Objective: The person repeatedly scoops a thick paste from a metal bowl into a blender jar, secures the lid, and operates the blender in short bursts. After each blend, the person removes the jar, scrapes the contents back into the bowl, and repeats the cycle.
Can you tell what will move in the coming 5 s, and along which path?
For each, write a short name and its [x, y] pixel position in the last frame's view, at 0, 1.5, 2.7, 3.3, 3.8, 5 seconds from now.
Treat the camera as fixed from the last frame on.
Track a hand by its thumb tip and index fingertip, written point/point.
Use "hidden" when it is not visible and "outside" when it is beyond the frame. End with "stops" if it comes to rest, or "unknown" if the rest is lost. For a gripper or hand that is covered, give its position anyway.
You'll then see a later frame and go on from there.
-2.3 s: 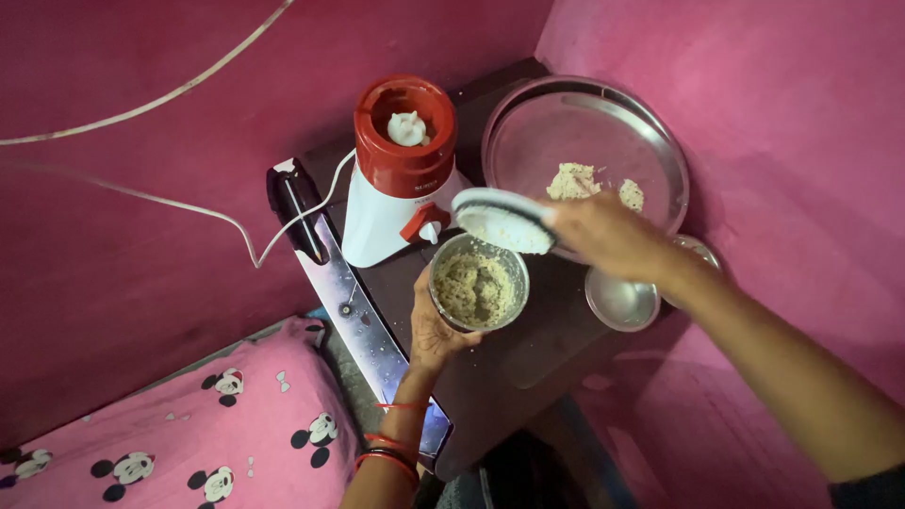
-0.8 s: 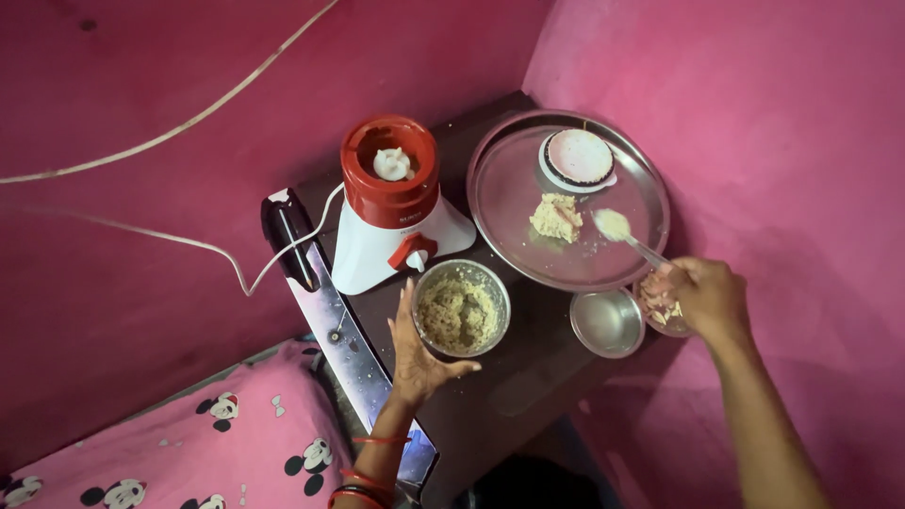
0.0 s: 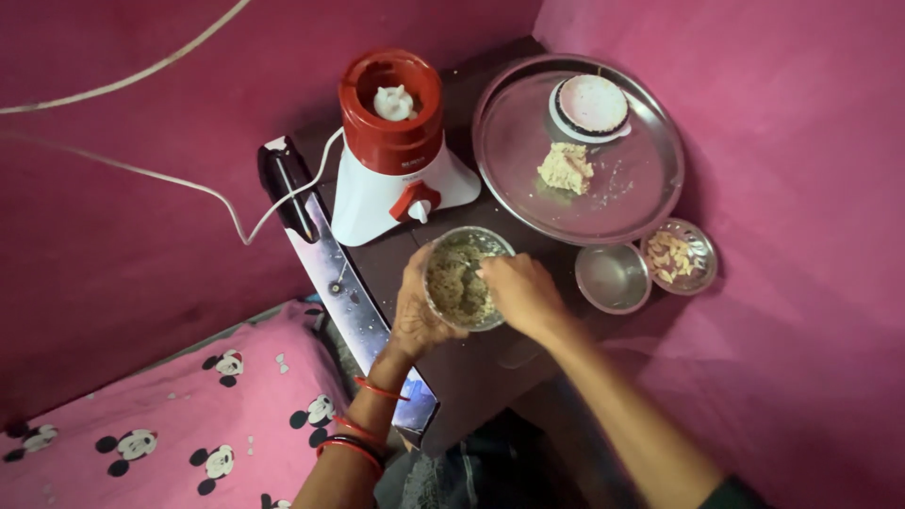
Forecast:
steel blender jar: [470, 279] [500, 294] [499, 304] [500, 290] [499, 276] [525, 287]
metal spoon: [482, 271] hidden hidden [484, 315] hidden hidden
left hand: [419, 299]/[434, 249] [481, 318]/[485, 254] [483, 331]/[479, 276] [489, 321]/[471, 257] [498, 320]/[477, 243] [503, 317]/[519, 255]
right hand: [484, 275]/[491, 282] [538, 290]/[524, 266] [526, 332]/[527, 305] [511, 310]/[491, 316] [516, 279]/[514, 271] [543, 294]/[537, 280]

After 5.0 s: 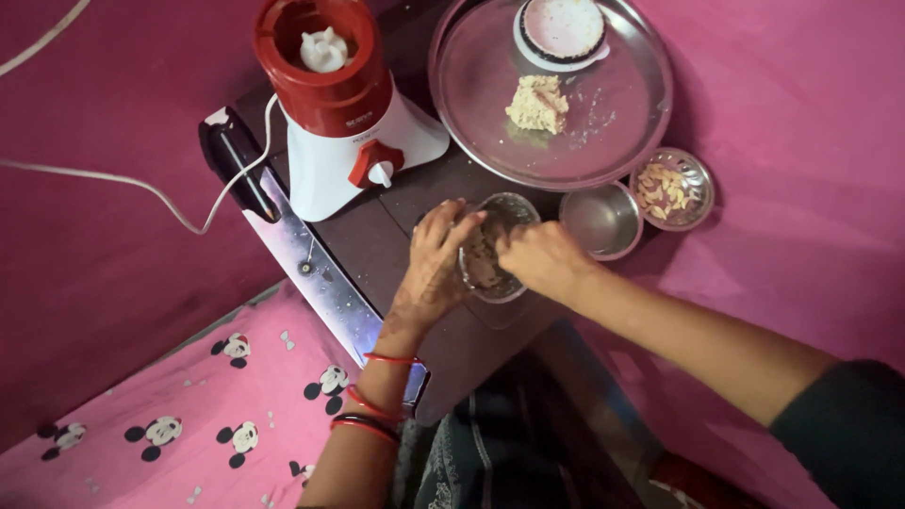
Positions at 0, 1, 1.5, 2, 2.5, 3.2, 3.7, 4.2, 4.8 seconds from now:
steel blender jar: [495, 247] [485, 250] [469, 243] [464, 253] [465, 246] [452, 237] [456, 234] [469, 238] [470, 239]
metal spoon: hidden [481, 256] [494, 222] [493, 238] [492, 254] [465, 272] [496, 241] [501, 248] [498, 228]
left hand: [478, 282]/[481, 213] [483, 286]/[456, 219] [470, 290]/[433, 210] [462, 291]/[442, 216] [463, 291]/[429, 214] [454, 282]/[410, 201] [460, 287]/[415, 203] [470, 286]/[432, 205] [465, 289]/[438, 204]
right hand: [520, 251]/[513, 236] [512, 251]/[486, 263] [531, 255]/[514, 227] [461, 240]/[455, 228] [547, 262]/[499, 247] [498, 283]/[463, 268] [539, 250]/[513, 234] [538, 266]/[523, 245] [540, 279]/[519, 238]

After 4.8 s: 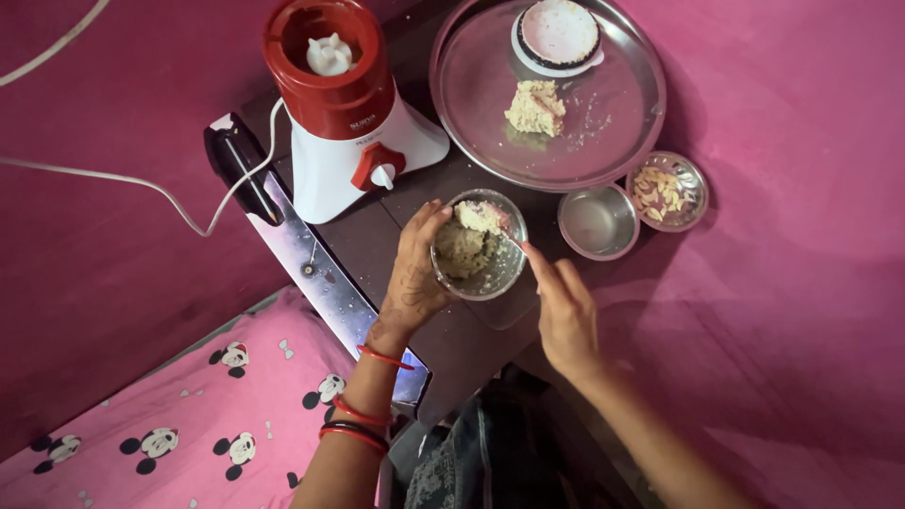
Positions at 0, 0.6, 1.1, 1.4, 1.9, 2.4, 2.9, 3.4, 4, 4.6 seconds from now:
metal spoon: [506, 235] [497, 235] [495, 230] [495, 227] [495, 214] [510, 202] [510, 206] [486, 229] [496, 212] [530, 213]
right hand: [548, 286]/[528, 244] [522, 288]/[509, 242] [519, 283]/[503, 236] [514, 279]/[501, 231] [516, 263]/[501, 214] [532, 269]/[520, 222] [528, 274]/[517, 225] [516, 263]/[493, 258] [522, 241]/[505, 239] [542, 247]/[535, 233]

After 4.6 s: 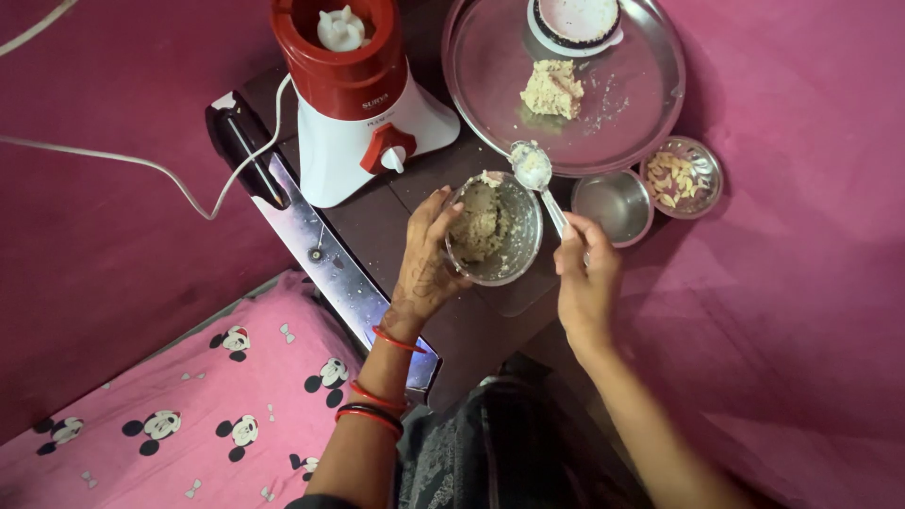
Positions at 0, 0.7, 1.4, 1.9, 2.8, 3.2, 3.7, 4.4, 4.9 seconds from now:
steel blender jar: [492, 228] [489, 223] [493, 230] [482, 233] [456, 200] [448, 203] [456, 203] [440, 215] [440, 215]
white plastic jar lid: [575, 20] [575, 20] [575, 20] [575, 20] [575, 20] [575, 20] [575, 22] [440, 168] [428, 204]
metal spoon: [546, 197] [502, 212] [519, 222] [521, 268] [593, 154] [614, 151] [621, 147] stops
left hand: [480, 280]/[459, 204] [475, 274]/[428, 186] [486, 276]/[448, 203] [480, 283]/[429, 206] [467, 258]/[398, 187] [460, 260]/[385, 193] [472, 267]/[393, 192] [398, 255]/[337, 212] [401, 226]/[366, 201]
right hand: [565, 230]/[557, 215] [541, 239]/[532, 228] [562, 257]/[538, 221] [567, 287]/[524, 267] [628, 210]/[622, 180] [647, 141]/[651, 125] [619, 41]/[624, 38] [506, 198]/[502, 189] [487, 232]/[483, 222]

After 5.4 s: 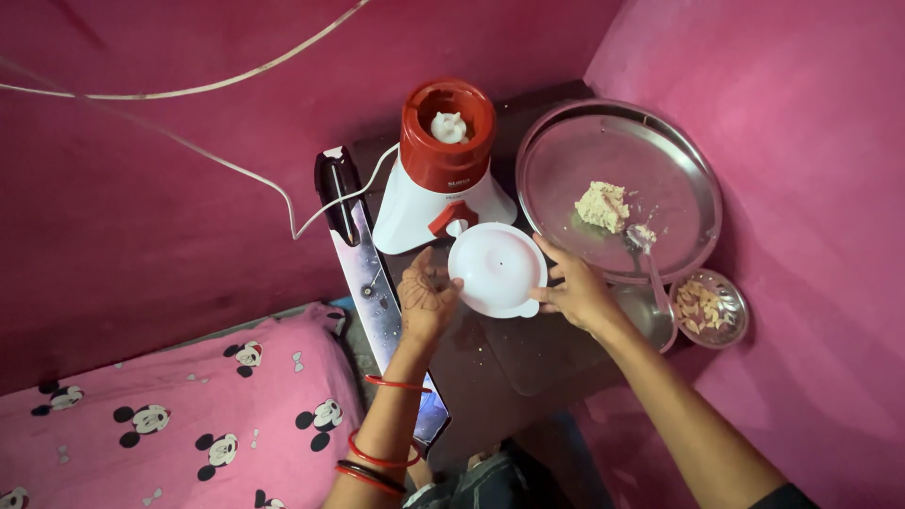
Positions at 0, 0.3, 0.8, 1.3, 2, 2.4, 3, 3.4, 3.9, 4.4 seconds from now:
steel blender jar: [496, 276] [494, 277] [497, 275] [522, 255] [464, 90] [458, 97] [463, 108] hidden hidden hidden
white plastic jar lid: [498, 270] [495, 271] [498, 267] [526, 245] [470, 13] [460, 23] [473, 44] [503, 35] [518, 13] hidden
left hand: [458, 283]/[424, 252] [424, 265]/[425, 253] [457, 289]/[428, 252] [476, 264]/[433, 217] [419, 27]/[358, 1] [407, 12]/outside [441, 44]/[456, 3] [485, 73]/[481, 26] [467, 69]/[468, 24] [477, 52]/[476, 5]
right hand: [532, 293]/[540, 234] [528, 295]/[531, 234] [530, 294]/[530, 232] [559, 281]/[555, 211] [512, 5]/outside [487, 24]/[500, 14] [506, 61]/[541, 13] outside outside outside

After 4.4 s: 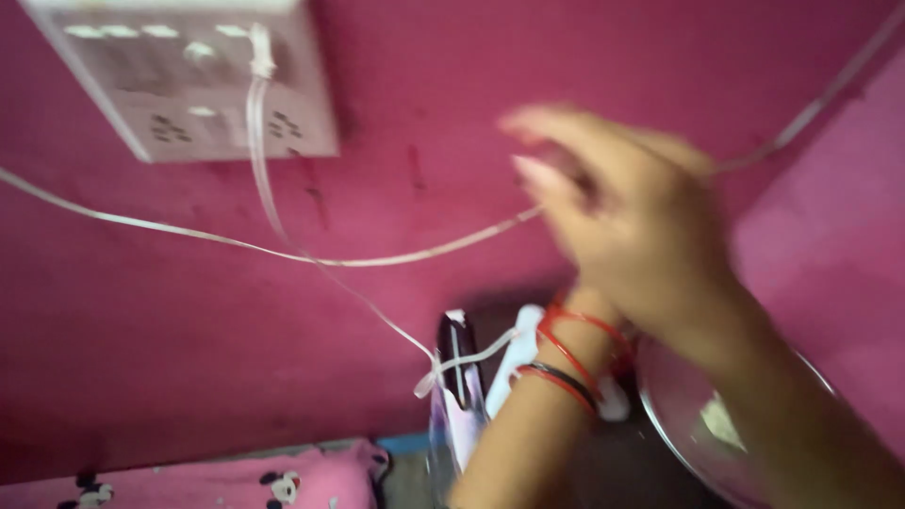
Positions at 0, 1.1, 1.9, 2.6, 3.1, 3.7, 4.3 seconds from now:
left hand: [630, 277]/[633, 239] [616, 303]/[630, 237] [610, 300]/[624, 240] [614, 300]/[622, 245] stops
right hand: [550, 188]/[545, 148] [554, 422]/[543, 443] [548, 409]/[548, 422] [546, 407]/[546, 419] [547, 407]/[544, 418] [546, 409]/[544, 422] [557, 416]/[561, 414]

